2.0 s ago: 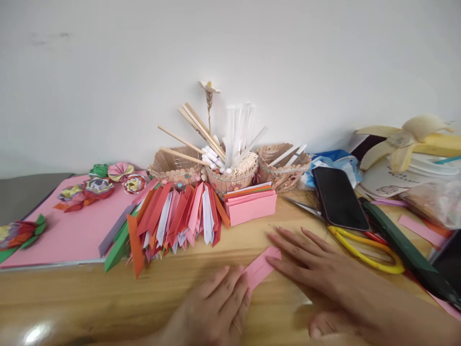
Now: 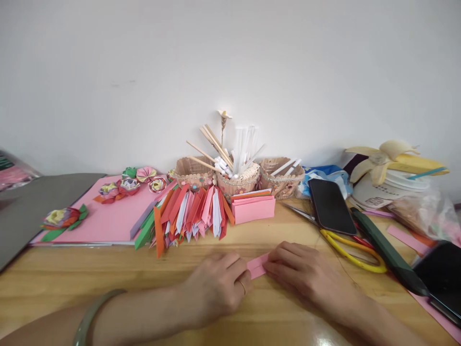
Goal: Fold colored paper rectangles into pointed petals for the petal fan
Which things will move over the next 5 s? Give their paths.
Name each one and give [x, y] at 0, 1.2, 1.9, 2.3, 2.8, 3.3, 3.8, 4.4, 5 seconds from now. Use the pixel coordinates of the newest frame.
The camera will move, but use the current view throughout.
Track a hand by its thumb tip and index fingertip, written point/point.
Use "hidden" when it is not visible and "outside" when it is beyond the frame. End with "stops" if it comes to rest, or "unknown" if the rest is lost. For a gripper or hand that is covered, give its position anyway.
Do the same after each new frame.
pink folded paper petal: [258, 266] [258, 263] [255, 263] [257, 265] [254, 269] [185, 191] [194, 205] stops
pink paper rectangle: hidden hidden hidden hidden hidden hidden [253, 209] [253, 207] [258, 274]
left hand: [249, 276]/[244, 282] [247, 267]/[246, 265] [229, 266]/[230, 272] [222, 253]/[230, 261] [250, 266]/[248, 268] [200, 206]/[196, 194] [225, 243]/[232, 226] [229, 241]/[240, 230] [255, 286]/[247, 287]
right hand: [270, 272]/[268, 278] [266, 252]/[267, 258] [274, 251]/[273, 260] [281, 242]/[272, 249] [270, 262]/[271, 272] [280, 246]/[274, 246] [269, 217]/[265, 205] [274, 198]/[264, 196] [276, 285]/[265, 285]

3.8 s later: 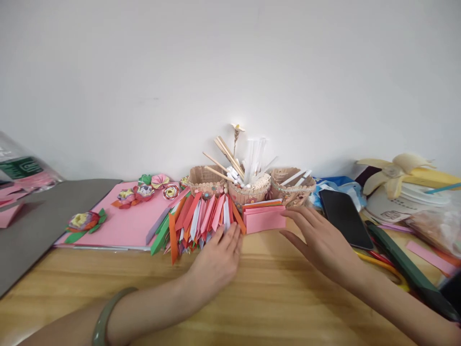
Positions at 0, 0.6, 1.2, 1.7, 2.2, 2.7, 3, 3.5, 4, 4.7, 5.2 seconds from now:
pink paper rectangle: [264, 219] [264, 217] [271, 287] [270, 288] [271, 286] [271, 286] [270, 287] [277, 277] [278, 272] [271, 276] [271, 277]
left hand: [235, 253]/[242, 236] [242, 252]/[252, 240] [269, 299]/[261, 300] [256, 285]/[255, 298] [247, 276]/[251, 286] [251, 273]/[250, 289] [249, 274]/[249, 292] [267, 290]/[278, 281] [265, 298]/[273, 280] [254, 314]/[257, 291] [255, 318]/[255, 290]
right hand: [281, 228]/[277, 216] [286, 209]/[275, 206] [291, 300]/[279, 299] [283, 290]/[288, 297] [282, 279]/[286, 283] [280, 276]/[285, 283] [282, 278]/[286, 284] [281, 272]/[285, 269] [294, 256]/[288, 259] [285, 257]/[281, 250] [283, 264]/[275, 241]

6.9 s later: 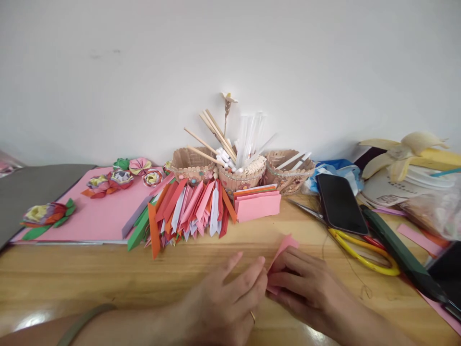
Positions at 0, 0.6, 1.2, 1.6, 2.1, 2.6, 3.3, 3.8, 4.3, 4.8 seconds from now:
pink paper rectangle: [279, 261] [276, 258] [271, 257] [268, 257] [268, 258] [270, 284] [291, 311] [287, 312] stops
left hand: [260, 307]/[264, 292] [266, 320]/[275, 302] [258, 297]/[264, 291] [259, 297]/[263, 294] [262, 295]/[261, 297] [256, 288]/[261, 278] [260, 287]/[263, 282] [256, 284]/[262, 276] stops
right hand: [270, 289]/[269, 294] [274, 289]/[275, 299] [276, 273]/[282, 288] [272, 271]/[279, 286] [277, 270]/[278, 282] [277, 302]/[267, 306] [276, 265]/[280, 277] [279, 277]/[269, 278] [288, 286]/[274, 288] [282, 287]/[275, 291]

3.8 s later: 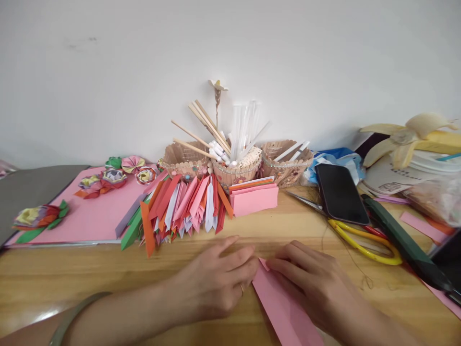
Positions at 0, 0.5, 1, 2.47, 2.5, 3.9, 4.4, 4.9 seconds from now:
pink paper rectangle: [285, 306] [284, 305] [285, 307] [271, 260] [271, 260] [265, 268] [279, 281] [274, 303]
left hand: [253, 279]/[259, 270] [251, 279]/[261, 268] [252, 280]/[262, 270] [254, 286]/[259, 279] [254, 287]/[259, 280] [251, 273]/[253, 264] [251, 279]/[257, 271] [253, 284]/[261, 274]
right hand: [277, 271]/[267, 272] [285, 280]/[272, 282] [280, 281]/[273, 285] [278, 284]/[282, 298] [278, 284]/[281, 298] [281, 296]/[268, 299] [278, 258]/[277, 267] [277, 261]/[283, 274]

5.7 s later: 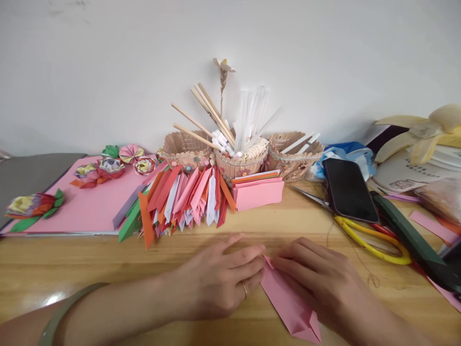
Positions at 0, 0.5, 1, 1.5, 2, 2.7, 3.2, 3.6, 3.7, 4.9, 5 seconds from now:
pink paper rectangle: [289, 299] [289, 301] [291, 299] [285, 273] [268, 252] stops
left hand: [257, 281]/[266, 274] [257, 279]/[267, 273] [258, 279]/[267, 269] [251, 273]/[256, 262] [251, 258]/[250, 255] [256, 261]/[250, 263] [254, 257]/[249, 264] [250, 255]/[246, 263] [250, 254]/[245, 262] [248, 277]/[248, 273] [248, 279]/[243, 277]
right hand: [285, 271]/[273, 275] [288, 278]/[277, 278] [298, 273]/[283, 277] [308, 259]/[296, 263] [292, 259]/[289, 266] [289, 260]/[286, 270] [286, 253]/[289, 266] [284, 252]/[288, 264] [284, 252]/[287, 263] [314, 276]/[288, 275] [317, 277]/[290, 276]

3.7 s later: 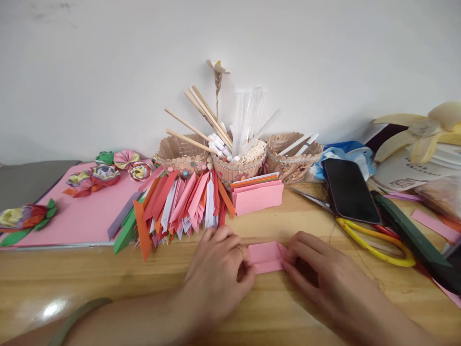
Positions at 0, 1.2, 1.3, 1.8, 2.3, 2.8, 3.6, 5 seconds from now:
pink paper rectangle: [265, 257] [269, 259] [267, 259] [268, 271] [267, 289] [262, 264] [261, 262] [260, 260]
left hand: [250, 261]/[246, 270] [249, 288]/[249, 281] [249, 291]/[245, 286] [253, 276]/[252, 254] [260, 275]/[262, 258] [245, 256]/[249, 259] [242, 263]/[241, 265] [239, 258]/[240, 268]
right hand: [286, 258]/[290, 269] [317, 283]/[290, 282] [320, 283]/[293, 283] [300, 328]/[278, 343] [284, 275]/[263, 259] [285, 270]/[278, 270] [286, 278]/[277, 276] [282, 257]/[282, 269]

